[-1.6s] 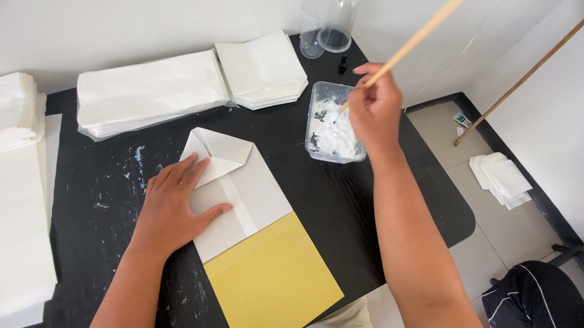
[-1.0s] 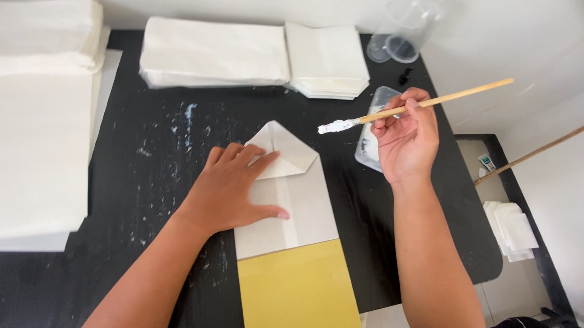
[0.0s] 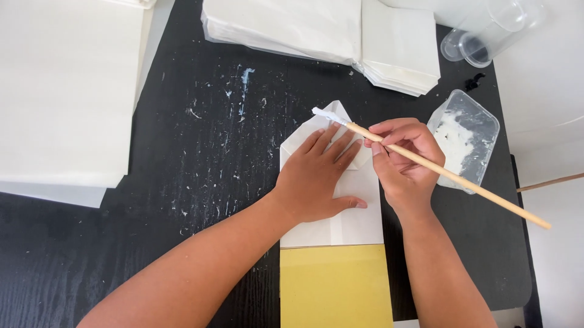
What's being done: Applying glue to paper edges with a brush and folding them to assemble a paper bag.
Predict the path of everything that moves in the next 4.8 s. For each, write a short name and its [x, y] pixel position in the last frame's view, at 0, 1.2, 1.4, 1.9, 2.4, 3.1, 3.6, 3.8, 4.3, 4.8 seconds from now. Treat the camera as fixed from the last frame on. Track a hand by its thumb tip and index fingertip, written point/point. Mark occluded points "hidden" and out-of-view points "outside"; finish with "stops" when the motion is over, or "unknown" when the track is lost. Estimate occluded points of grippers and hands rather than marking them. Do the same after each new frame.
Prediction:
wooden glue brush: [431, 167] [420, 173] [415, 172] [416, 172] [417, 175] [428, 178] [426, 174] [424, 168] [433, 172] [432, 171]
right hand: [372, 143]/[386, 145] [356, 147]/[366, 152] [350, 146]/[360, 149] [353, 142]/[363, 146] [357, 145]/[367, 150] [370, 140]/[376, 147] [363, 145]/[374, 150] [369, 134]/[376, 139] [373, 136]/[381, 142] [371, 138]/[380, 141]

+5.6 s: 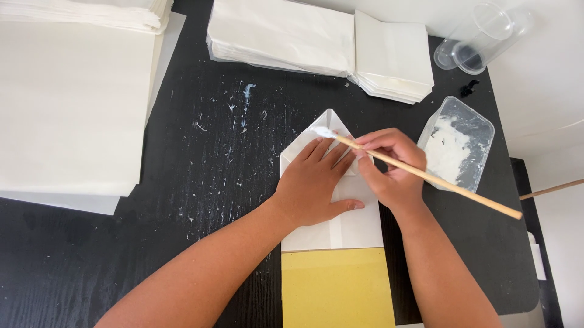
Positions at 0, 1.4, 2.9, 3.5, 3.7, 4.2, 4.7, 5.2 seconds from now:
wooden glue brush: [418, 172] [443, 155] [436, 162] [442, 169] [448, 170] [444, 169] [456, 167] [473, 113]
left hand: [362, 205]/[355, 154] [328, 156]/[324, 93] [331, 160]/[323, 94] [332, 159]/[323, 96] stops
right hand: [356, 148]/[367, 150] [383, 133]/[401, 124] [375, 137]/[391, 138] [377, 140]/[392, 136] [382, 139]/[396, 136] [379, 140]/[387, 135] [388, 137]/[395, 129] [428, 112]/[450, 103]

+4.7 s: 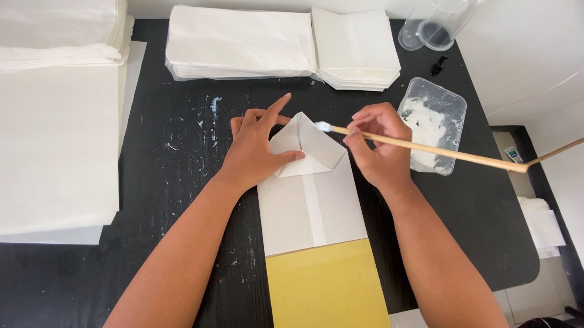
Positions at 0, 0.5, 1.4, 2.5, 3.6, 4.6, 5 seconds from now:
wooden glue brush: [421, 148] [427, 91] [422, 97] [441, 97] [438, 116] [428, 134] [434, 111]
white paper bag with yellow card insert: [309, 203] [309, 203] [305, 217] stops
left hand: [304, 159]/[286, 100] [303, 159]/[287, 100] [304, 184]/[297, 114] stops
right hand: [352, 127]/[356, 120] [383, 98]/[405, 85] [377, 104]/[394, 87] [378, 106]/[398, 90] [367, 126]/[385, 99] [361, 143]/[360, 121] [366, 120]/[381, 100]

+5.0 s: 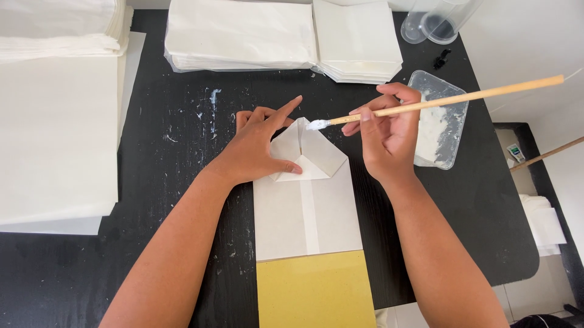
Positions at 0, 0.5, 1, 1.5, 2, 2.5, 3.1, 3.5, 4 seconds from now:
wooden glue brush: [435, 103] [435, 87] [444, 92] [431, 110] [440, 120] [447, 90] [430, 74] [430, 71] [474, 64]
right hand: [367, 111]/[382, 91] [370, 103]/[383, 90] [376, 106]/[390, 90] [367, 121]/[379, 100] [368, 126]/[379, 106] [382, 103]/[400, 87] [373, 94]/[390, 89] [370, 94]/[388, 91] [410, 86]/[433, 76]

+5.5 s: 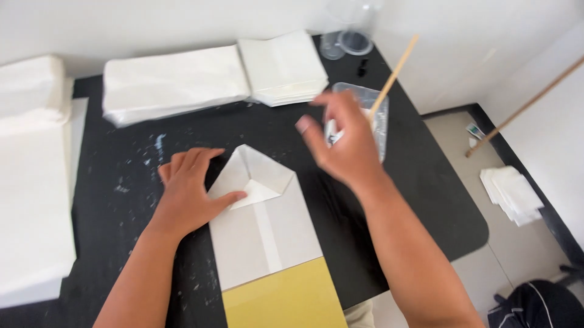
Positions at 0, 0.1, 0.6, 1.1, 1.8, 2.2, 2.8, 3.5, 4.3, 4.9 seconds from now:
white paper bag with yellow card insert: [263, 229] [263, 230] [260, 223] [262, 223] [255, 227] stops
left hand: [240, 198]/[223, 152] [238, 195]/[224, 152] [233, 179]/[231, 143] [232, 166]/[231, 137] [239, 214]/[220, 147] [238, 210]/[220, 144] [242, 208]/[230, 147] [228, 197]/[214, 167] [230, 196]/[227, 178] [230, 192]/[227, 166]
right hand: [302, 121]/[311, 103] [264, 179]/[265, 135] [255, 165]/[253, 139] [251, 158]/[250, 136] [266, 180]/[252, 149] [265, 181]/[251, 154] [263, 181]/[247, 177] [264, 183]/[246, 171] [267, 181]/[251, 177] [258, 180]/[243, 165]

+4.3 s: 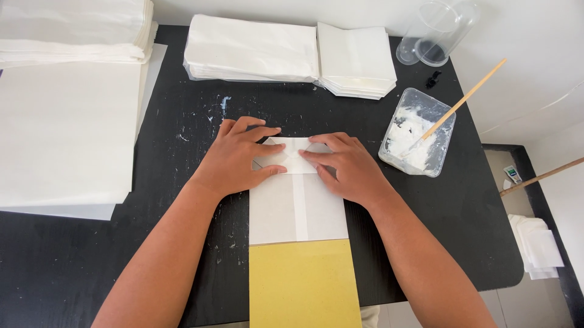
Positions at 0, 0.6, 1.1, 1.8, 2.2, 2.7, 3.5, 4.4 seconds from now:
right hand: [318, 165]/[303, 158] [311, 161]/[300, 144] [315, 162]/[297, 156] [317, 165]/[306, 163] [316, 162]/[311, 151] [313, 162]/[313, 144] [314, 162]/[303, 162] [315, 162]/[307, 149]

